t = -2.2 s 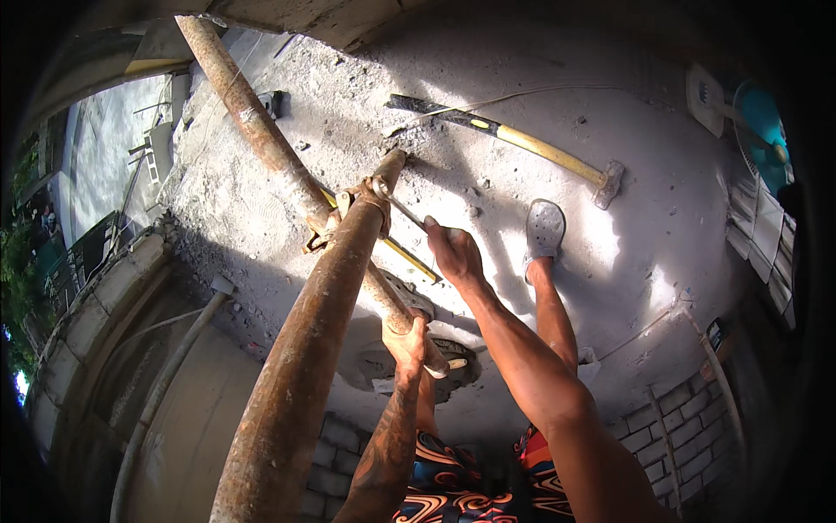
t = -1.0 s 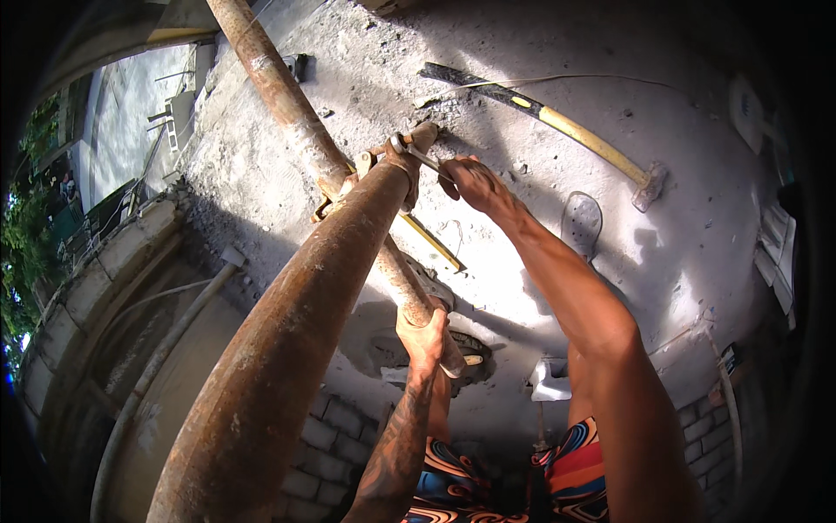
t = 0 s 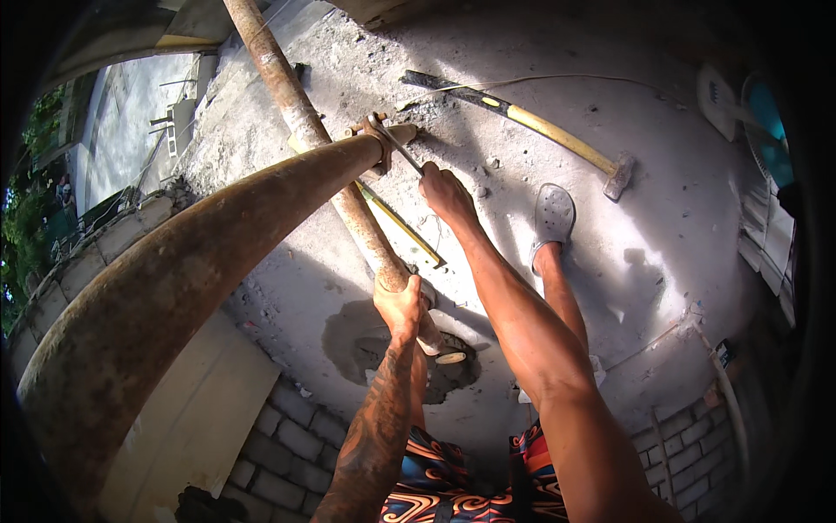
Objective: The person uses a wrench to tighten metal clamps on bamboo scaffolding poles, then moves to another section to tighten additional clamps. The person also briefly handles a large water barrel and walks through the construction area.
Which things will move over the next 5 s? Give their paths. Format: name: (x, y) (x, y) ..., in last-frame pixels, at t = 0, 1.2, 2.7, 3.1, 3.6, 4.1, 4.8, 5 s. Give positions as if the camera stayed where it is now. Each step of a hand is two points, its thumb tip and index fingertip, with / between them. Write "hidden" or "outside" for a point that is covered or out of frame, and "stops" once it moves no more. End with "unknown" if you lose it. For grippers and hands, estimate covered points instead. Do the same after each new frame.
silver metal wrench: (401, 149) (410, 161) (577, 269) (486, 231) (453, 256) (460, 260) (287, 216) (245, 206)
left hand: (415, 276)/(401, 271) (417, 279)/(407, 278) (438, 252)/(419, 247) (413, 296)/(413, 294) (298, 348)/(307, 350) (262, 332)/(271, 337) (159, 230)/(170, 241) (147, 207)/(157, 218)
right hand: (426, 174)/(429, 184) (431, 165)/(443, 195) (566, 294)/(579, 306) (500, 252)/(498, 261) (437, 280)/(436, 282) (434, 277)/(429, 278) (345, 274)/(341, 280) (245, 222)/(245, 230)

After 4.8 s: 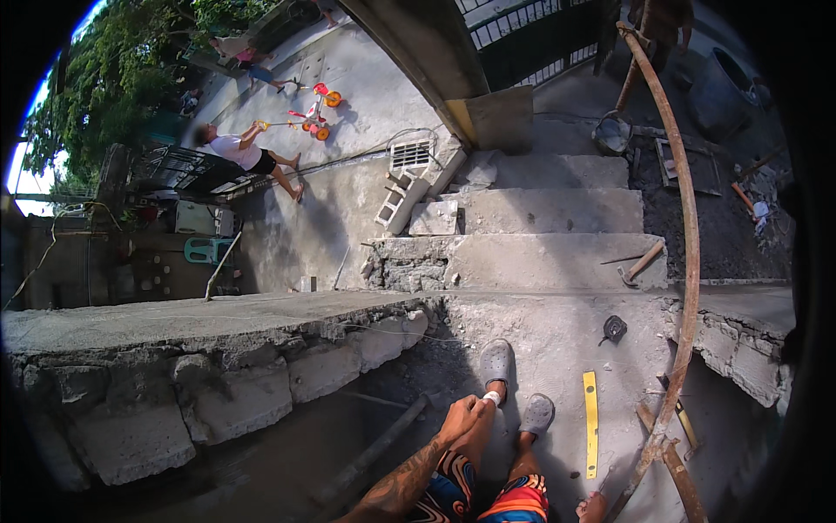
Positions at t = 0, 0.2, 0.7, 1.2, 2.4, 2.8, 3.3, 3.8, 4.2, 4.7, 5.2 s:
silver metal wrench: (604, 454) (591, 440) (669, 332) (667, 341) (682, 327) (670, 331) (688, 338) (701, 359) (713, 380) (729, 416) hidden
left hand: (483, 400)/(478, 409) (487, 370)/(479, 380) (462, 334)/(458, 337) (478, 283)/(470, 294) (521, 171)/(505, 181) (503, 195)/(497, 203) (468, 70)/(458, 76) outside outside outside outside
right hand: (599, 488)/(594, 490) (591, 452)/(584, 456) (658, 330)/(652, 333) (647, 338)/(643, 340) (673, 333)/(659, 335) (663, 332)/(651, 339) (666, 332)/(663, 333) (675, 361)/(675, 369) (710, 391)/(701, 406) (709, 424)/(695, 433) (657, 282)/(651, 290)

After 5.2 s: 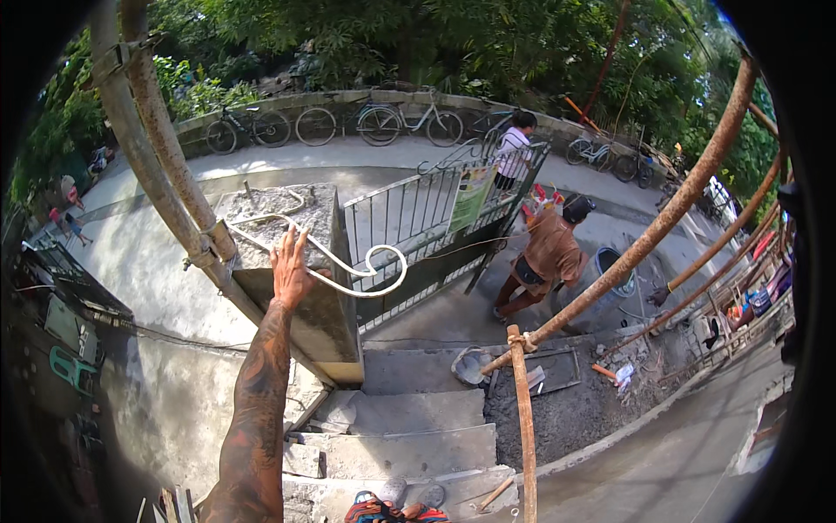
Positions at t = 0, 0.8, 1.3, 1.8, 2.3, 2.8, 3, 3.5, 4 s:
silver metal wrench: hidden hidden (557, 497) (528, 492) (519, 487) (512, 492) (513, 497) (520, 484) (542, 482)
left hand: (326, 274)/(303, 231) (314, 269)/(298, 229) (306, 249)/(299, 220) (314, 286)/(296, 279) (506, 332)/(503, 330) (518, 328)/(521, 327) (522, 328)/(520, 326) (531, 328)/(527, 330) (523, 331)/(522, 329)
right hand: outside (549, 510)/(544, 508) (538, 498)/(529, 495) (511, 494)/(504, 498) (507, 495)/(498, 497) (502, 491)/(494, 493) (498, 494)/(490, 492) (504, 482)/(491, 481) (527, 478)/(520, 477)

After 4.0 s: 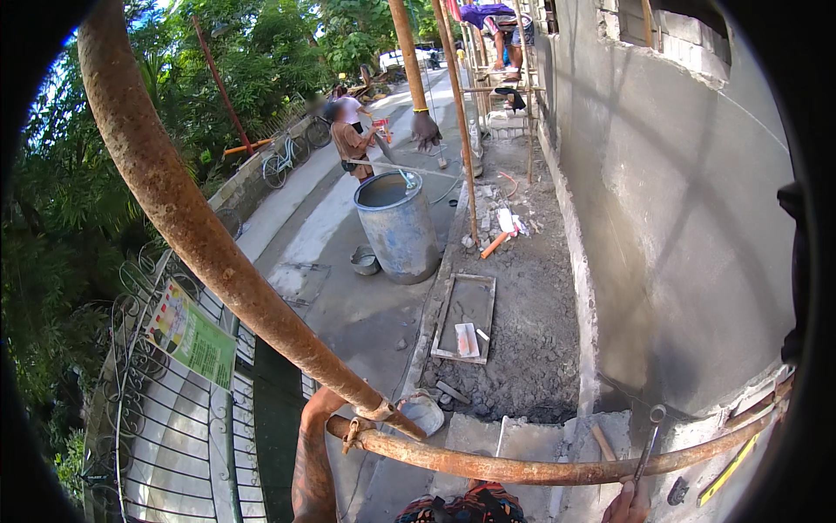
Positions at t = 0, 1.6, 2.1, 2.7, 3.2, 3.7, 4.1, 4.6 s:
silver metal wrench: (647, 452) (381, 411) (381, 409) (388, 409) (393, 409) (387, 404) (388, 394) (397, 401)
left hand: (364, 391)/(362, 387) (368, 395)/(361, 405) (368, 388)/(362, 400) (370, 383)/(367, 394) (369, 390)/(369, 400) (368, 389)/(369, 398) (368, 387)/(370, 396) (362, 386)/(366, 407)
right hand: (625, 482)/(616, 488) (393, 412)/(388, 411) (400, 411)/(391, 407) (410, 412)/(396, 406) (409, 412)/(408, 410) (415, 407)/(406, 401) (405, 385)/(432, 401) (422, 397)/(440, 411)

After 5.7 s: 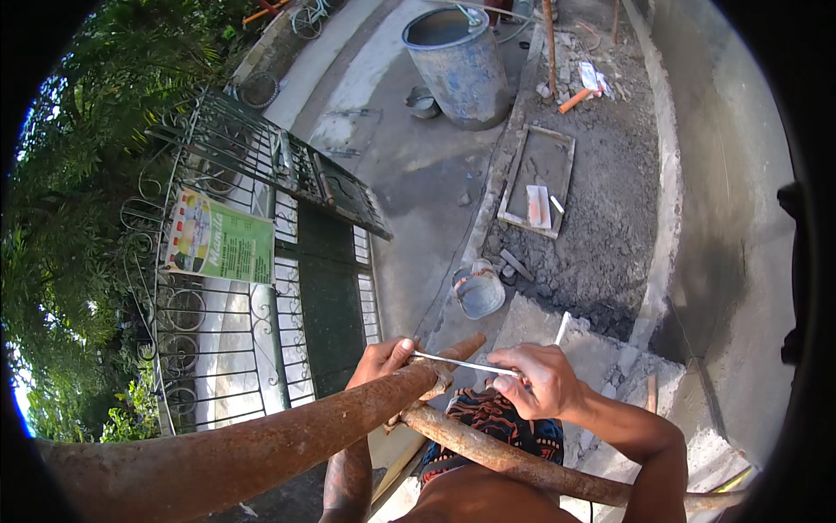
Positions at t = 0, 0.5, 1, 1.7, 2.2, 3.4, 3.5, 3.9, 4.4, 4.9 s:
silver metal wrench: (466, 365) (465, 366) (455, 369) (457, 378) (431, 363) (509, 315) (504, 387) (414, 466) (381, 452) hidden
left hand: (407, 339)/(416, 358) (414, 333)/(433, 348) (413, 331)/(429, 351) (411, 332)/(423, 346) (412, 331)/(423, 344) (373, 361)/(375, 354) (367, 387)/(368, 379) (402, 410)/(412, 398) (423, 400)/(408, 386) (418, 395)/(408, 390)
right hand: (493, 382)/(495, 358) (541, 389)/(538, 389) (494, 385)/(509, 388) (530, 398)/(512, 386) (456, 359)/(457, 343) (549, 349)/(545, 332) (548, 427)/(542, 402) (466, 501)/(446, 486) (410, 465)/(406, 453) (313, 469)/(327, 458)

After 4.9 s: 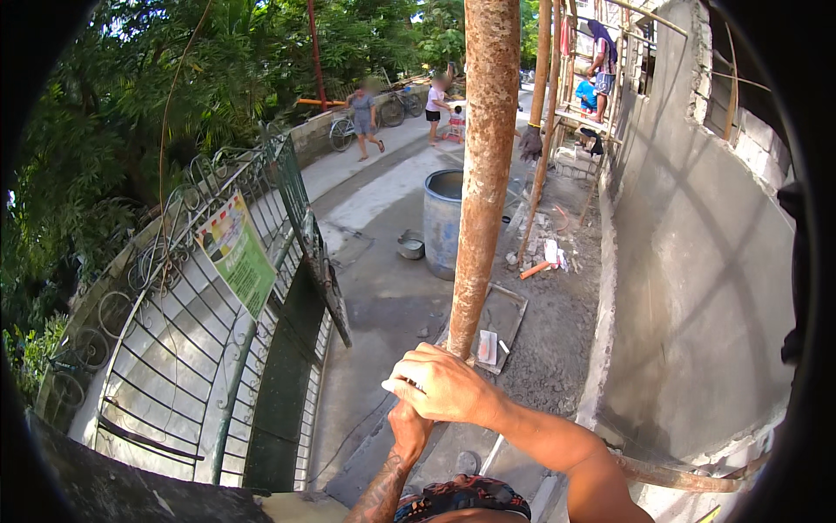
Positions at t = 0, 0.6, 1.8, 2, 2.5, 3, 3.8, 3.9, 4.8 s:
silver metal wrench: hidden hidden (416, 417) (391, 408) (380, 374) (348, 353) hidden hidden (453, 412)
left hand: (429, 400)/(423, 393) (426, 401)/(416, 388) (429, 407)/(417, 389) (384, 402)/(373, 390) (316, 368)/(327, 365) (319, 331)/(343, 344) (456, 401)/(465, 413) (493, 416)/(491, 423) (529, 474)/(515, 464)
right hand: (391, 384)/(401, 381) (448, 436)/(468, 441) (412, 440)/(418, 434) (356, 408)/(357, 403) (335, 348)/(328, 344) (393, 361)/(372, 356) (426, 172)/(436, 170) (426, 173)/(434, 168) (421, 186)/(440, 166)

